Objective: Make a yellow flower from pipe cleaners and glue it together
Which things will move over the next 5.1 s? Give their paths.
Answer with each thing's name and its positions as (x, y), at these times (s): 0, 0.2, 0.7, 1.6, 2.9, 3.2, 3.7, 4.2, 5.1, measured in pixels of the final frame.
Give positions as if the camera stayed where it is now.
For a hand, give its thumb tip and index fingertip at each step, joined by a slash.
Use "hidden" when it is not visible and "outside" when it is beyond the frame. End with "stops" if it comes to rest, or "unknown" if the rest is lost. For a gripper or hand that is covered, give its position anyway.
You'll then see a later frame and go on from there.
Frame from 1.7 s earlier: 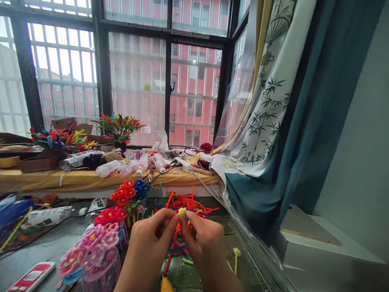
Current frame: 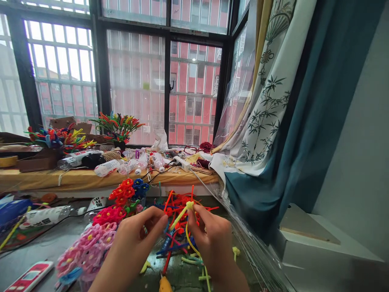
yellow pipe cleaner flower: (188, 208) (187, 209) (181, 212) (177, 215) (180, 212) (179, 211) (184, 220) (183, 214) (186, 208)
left hand: (168, 217)/(164, 233) (163, 214)/(153, 237) (178, 218)/(178, 233) (173, 218)/(174, 228) (173, 215)/(177, 224) (173, 215)/(173, 235) (180, 219)/(177, 239) (177, 215)/(181, 223) (179, 216)/(183, 209)
right hand: (191, 209)/(187, 216) (189, 210)/(186, 216) (183, 216)/(180, 221) (189, 218)/(190, 183) (181, 217)/(182, 206) (177, 217)/(173, 215) (189, 218)/(181, 234) (179, 223)/(174, 222) (186, 208)/(182, 216)

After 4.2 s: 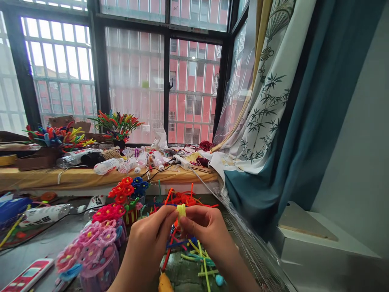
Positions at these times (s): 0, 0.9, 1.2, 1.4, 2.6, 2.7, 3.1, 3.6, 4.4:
yellow pipe cleaner flower: (182, 211) (185, 205) (185, 205) (184, 204) (187, 207) (186, 208) (189, 209) (185, 218) (188, 223)
left hand: (176, 212)/(179, 220) (177, 213)/(182, 206) (179, 214)/(182, 221) (178, 213)/(183, 217) (177, 224)/(186, 209) (179, 223)/(186, 208) (184, 219)/(188, 211) (181, 224)/(191, 207) (177, 234)/(189, 220)
right hand: (177, 220)/(173, 220) (184, 205)/(180, 214) (186, 208)/(186, 210) (185, 210)/(185, 211) (186, 211)/(185, 219) (186, 212)/(185, 221) (189, 211)/(186, 221) (188, 217)/(182, 224) (191, 224)/(185, 235)

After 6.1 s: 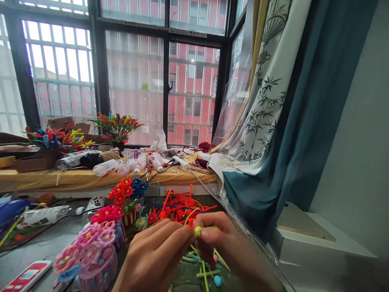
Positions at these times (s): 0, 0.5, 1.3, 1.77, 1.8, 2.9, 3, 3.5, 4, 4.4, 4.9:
yellow pipe cleaner flower: (198, 232) (194, 233) (188, 229) (186, 232) (186, 234) (192, 213) (192, 213) (190, 214) (201, 206) (200, 208) (195, 217)
left hand: (188, 240)/(196, 240) (194, 230)/(189, 247) (184, 228)/(185, 241) (185, 227)/(186, 242) (185, 227)/(185, 242) (181, 227)/(186, 233) (181, 226)/(187, 232) (180, 220)/(185, 227) (197, 224)/(195, 237) (197, 221)/(191, 234) (182, 226)/(182, 223)
right hand: (198, 238)/(199, 248) (195, 240)/(204, 249) (190, 215)/(186, 246) (182, 224)/(188, 230) (180, 224)/(188, 229) (185, 211)/(188, 226) (184, 211)/(188, 225) (186, 212)/(189, 225) (197, 210)/(199, 198) (190, 218)/(186, 218) (180, 239)/(183, 235)

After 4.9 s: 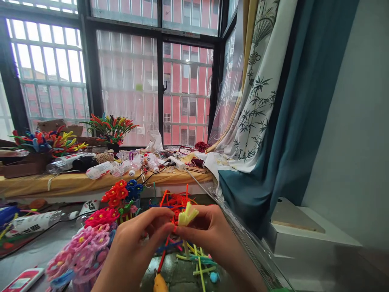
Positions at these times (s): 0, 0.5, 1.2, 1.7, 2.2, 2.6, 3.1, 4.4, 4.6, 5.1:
yellow pipe cleaner flower: (187, 217) (174, 213) (177, 213) (172, 209) (169, 206) (169, 207) (169, 207) (174, 204) (177, 203) (184, 206)
left hand: (174, 225)/(175, 222) (168, 220)/(167, 221) (171, 211)/(168, 227) (169, 218)/(163, 211) (168, 216)/(168, 212) (157, 213)/(158, 218) (163, 213)/(162, 205) (165, 228)/(171, 224) (166, 232)/(174, 224) (168, 237)/(178, 226)
right hand: (170, 239)/(175, 235) (167, 232)/(172, 233) (174, 224)/(174, 224) (171, 216)/(170, 222) (169, 218)/(166, 225) (173, 214)/(171, 222) (172, 215)/(170, 221) (178, 204)/(173, 212) (174, 208)/(180, 219) (181, 209)/(184, 224)

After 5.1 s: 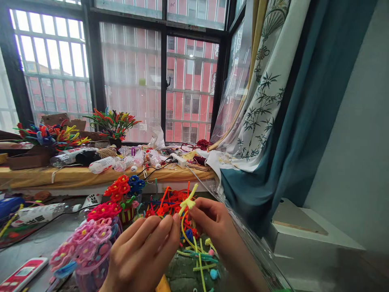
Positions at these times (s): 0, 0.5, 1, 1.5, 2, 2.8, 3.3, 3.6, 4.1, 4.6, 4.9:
yellow pipe cleaner flower: (187, 204) (186, 206) (180, 215) (177, 215) (176, 215) (178, 215) (180, 214) (184, 213) (187, 217) (189, 219) (187, 215)
left hand: (171, 234)/(181, 223) (185, 225)/(173, 234) (175, 215)/(176, 216) (177, 212)/(176, 219) (172, 212)/(171, 215) (175, 209)/(176, 216) (172, 224)/(180, 220) (173, 219)/(177, 222) (177, 231)/(188, 225) (158, 247)/(187, 229) (169, 217)/(170, 218)
right hand: (185, 206)/(187, 221) (185, 209)/(186, 224) (178, 216)/(177, 233) (176, 218)/(178, 223) (181, 224)/(170, 231) (179, 220)/(185, 220) (183, 219)/(185, 221) (189, 214)/(192, 214) (179, 227)/(187, 223) (188, 216)/(189, 223) (185, 217)/(189, 222)

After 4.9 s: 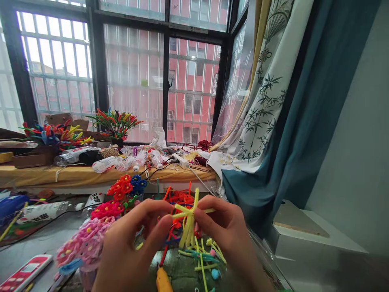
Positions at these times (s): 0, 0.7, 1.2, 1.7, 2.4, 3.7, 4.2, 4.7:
yellow pipe cleaner flower: (191, 213) (185, 214) (186, 216) (187, 212) (187, 219) (184, 215) (186, 219) (187, 224)
left hand: (174, 215)/(175, 217) (179, 215)/(180, 223) (181, 217)/(179, 221) (179, 235)/(186, 223) (183, 220)/(179, 221) (185, 206)/(183, 214) (180, 222)/(187, 223) (188, 229)/(183, 239)
right hand: (189, 215)/(193, 220) (178, 227)/(184, 226) (185, 226)/(188, 223) (186, 220)/(185, 218) (184, 223)/(181, 216) (184, 219)/(179, 224) (186, 219)/(184, 230) (181, 234)/(183, 232)

